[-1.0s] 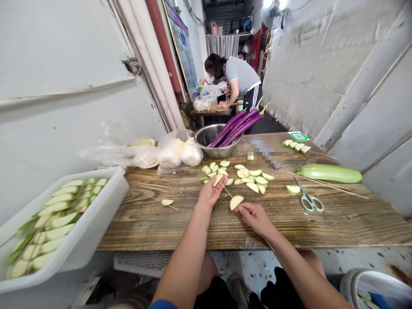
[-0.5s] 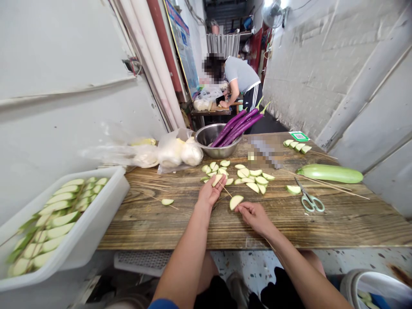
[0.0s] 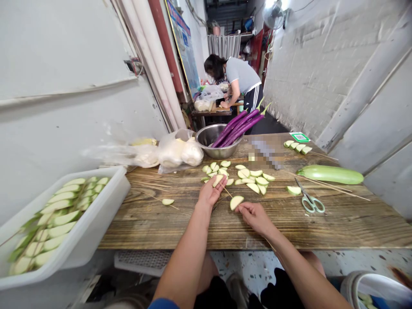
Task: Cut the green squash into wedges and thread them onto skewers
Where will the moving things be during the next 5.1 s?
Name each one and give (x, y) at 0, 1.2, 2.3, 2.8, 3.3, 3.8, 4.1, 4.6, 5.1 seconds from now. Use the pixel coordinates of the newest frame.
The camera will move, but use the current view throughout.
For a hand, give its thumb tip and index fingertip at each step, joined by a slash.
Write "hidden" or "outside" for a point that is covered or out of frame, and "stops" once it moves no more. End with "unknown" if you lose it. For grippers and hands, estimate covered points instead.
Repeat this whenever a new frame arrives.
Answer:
bamboo skewer with squash wedge: (236, 203) (237, 202) (237, 201) (237, 201) (237, 200) (236, 198) (234, 194) (234, 190) (242, 188)
green squash wedge: (220, 182) (221, 182) (223, 182) (224, 183) (225, 183) (227, 184) (229, 186) (231, 183) (240, 181)
left hand: (216, 176)/(219, 174) (219, 178)/(221, 176) (222, 179)/(224, 177) (223, 179)/(225, 177) (224, 180)/(225, 178) (226, 180)/(227, 179) (229, 181)/(231, 180) (211, 173)/(214, 171) (217, 185)/(209, 179)
right hand: (239, 207)/(236, 213) (239, 206)/(236, 214) (238, 206)/(236, 212) (239, 205)/(236, 212) (239, 204)/(235, 212) (238, 202)/(235, 208) (236, 199)/(232, 204) (236, 195)/(232, 199) (242, 192)/(237, 196)

